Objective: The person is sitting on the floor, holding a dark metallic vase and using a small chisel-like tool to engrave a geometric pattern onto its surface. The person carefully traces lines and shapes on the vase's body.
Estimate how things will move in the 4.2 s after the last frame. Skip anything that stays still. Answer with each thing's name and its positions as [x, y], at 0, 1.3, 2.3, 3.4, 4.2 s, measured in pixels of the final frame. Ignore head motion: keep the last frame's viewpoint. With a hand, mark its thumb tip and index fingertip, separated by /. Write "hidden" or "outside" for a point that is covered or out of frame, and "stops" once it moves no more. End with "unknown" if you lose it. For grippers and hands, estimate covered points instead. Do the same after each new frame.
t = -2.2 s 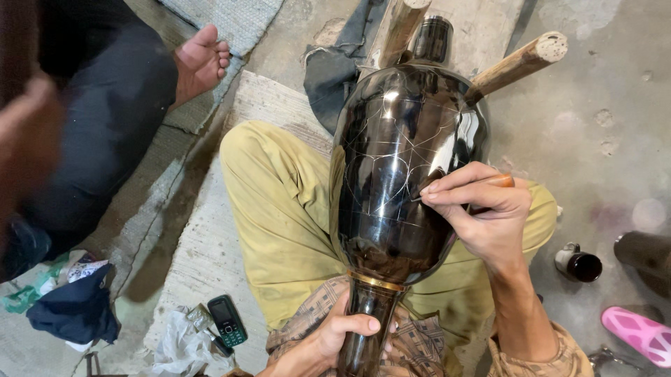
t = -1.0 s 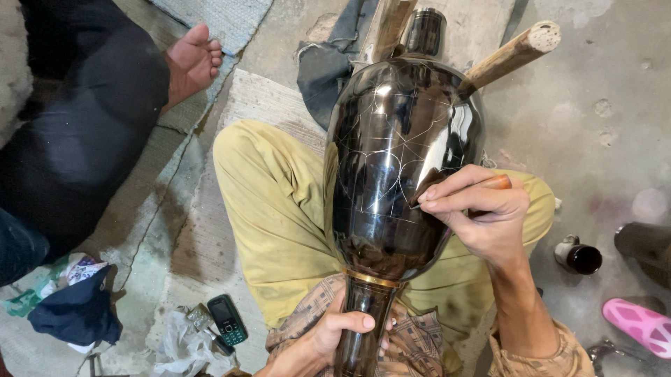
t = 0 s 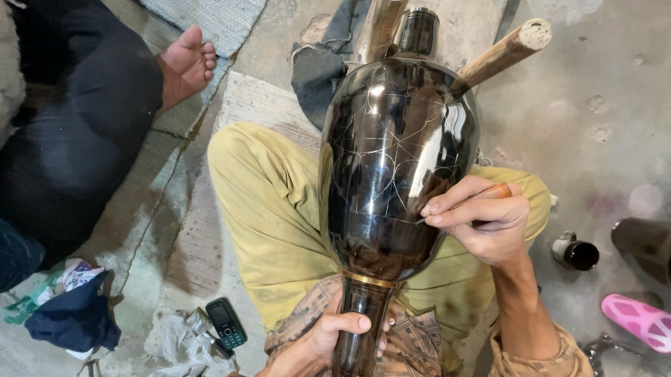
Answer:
orange-handled engraving chisel: [463, 205] [491, 171] [492, 180] [488, 198] [488, 201]
left hand: [366, 319]/[385, 295] [357, 324]/[390, 309] [361, 322]/[394, 305] stops
right hand: [437, 214]/[438, 219] [452, 171]/[463, 167] [456, 173]/[467, 173] [452, 183]/[468, 183] [455, 183]/[467, 186]

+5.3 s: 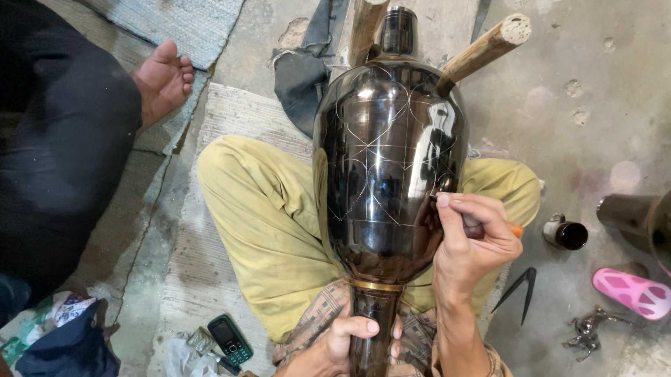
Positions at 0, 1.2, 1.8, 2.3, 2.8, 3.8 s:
orange-handled engraving chisel: [477, 214] [468, 230] [461, 237] [453, 244] [455, 235] [445, 172]
right hand: [439, 199]/[454, 202] [430, 212]/[440, 219] [423, 219]/[432, 227] [413, 226]/[420, 233] [419, 227]/[426, 232] [406, 167]/[414, 159]

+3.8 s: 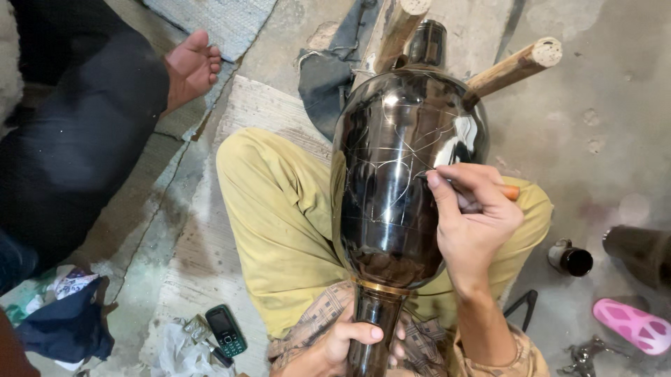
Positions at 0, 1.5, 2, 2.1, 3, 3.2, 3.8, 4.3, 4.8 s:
right hand: [432, 176]/[441, 168] [442, 176]/[453, 172] [435, 176]/[444, 174] [434, 175]/[443, 172] [426, 179]/[433, 181] [432, 178]/[440, 176] [426, 186]/[432, 181] stops

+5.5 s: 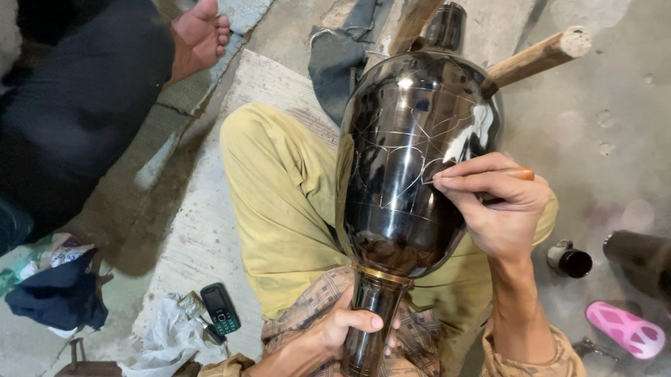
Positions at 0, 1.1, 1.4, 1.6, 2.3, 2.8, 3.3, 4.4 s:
orange-handled engraving chisel: [479, 179] [484, 193] [489, 199] [488, 204] [554, 190] [517, 158] [516, 147] [520, 166]
left hand: [377, 320]/[398, 292] [374, 322]/[398, 299] [373, 319]/[396, 293] [372, 319]/[396, 295] [364, 320]/[389, 321] [365, 317]/[401, 306] [373, 316]/[395, 300] [376, 311]/[397, 291]
right hand: [442, 181]/[447, 178] [447, 197]/[452, 199] [452, 206]/[458, 207] [454, 213]/[460, 214] [510, 196]/[526, 188] [479, 160]/[494, 139] [474, 155]/[486, 147] [480, 165]/[493, 165]

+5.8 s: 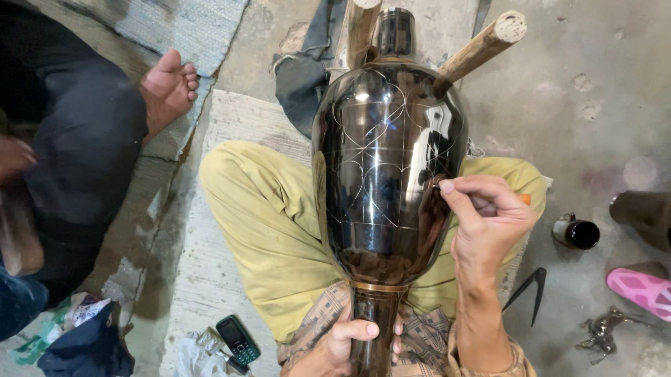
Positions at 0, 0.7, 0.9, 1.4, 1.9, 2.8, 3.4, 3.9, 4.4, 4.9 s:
orange-handled engraving chisel: [483, 193] [478, 203] [477, 207] [474, 211] [473, 216] [469, 222] [462, 228] [461, 233] [461, 238] [456, 244]
left hand: [373, 331]/[393, 299] [373, 327]/[394, 296] [373, 327]/[394, 296] [374, 328]/[395, 298] [373, 328]/[393, 299] [375, 328]/[399, 307] stops
right hand: [446, 185]/[461, 183] [442, 190]/[457, 190] [439, 193]/[455, 194] [439, 196]/[453, 200] [437, 199]/[451, 203] [433, 204]/[444, 210] [426, 211]/[435, 219] [426, 216]/[436, 224] [427, 219]/[437, 227] [420, 223]/[428, 232]

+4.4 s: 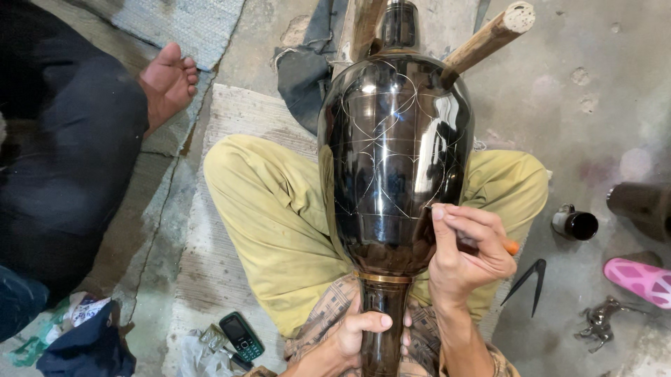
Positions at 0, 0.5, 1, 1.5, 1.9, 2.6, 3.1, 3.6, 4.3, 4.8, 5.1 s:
orange-handled engraving chisel: [472, 227] [468, 233] [462, 240] [526, 223] [556, 223] [444, 164] [458, 172] [450, 170] [442, 171] [439, 172] [436, 171]
left hand: [387, 321]/[403, 303] [387, 320]/[402, 298] [387, 321]/[403, 302] [395, 333]/[396, 290] [377, 328]/[402, 311] [378, 320]/[395, 285] [383, 321]/[399, 286] [379, 321]/[396, 281] [380, 320]/[396, 285] stops
right hand: [438, 209]/[448, 216] [431, 213]/[440, 221] [421, 221]/[431, 229] [498, 210]/[506, 212] [529, 208]/[537, 206] [407, 157]/[414, 152] [433, 158]/[446, 146] [418, 155]/[429, 148] [409, 157]/[421, 150] [405, 159]/[412, 154] [401, 159]/[409, 152]

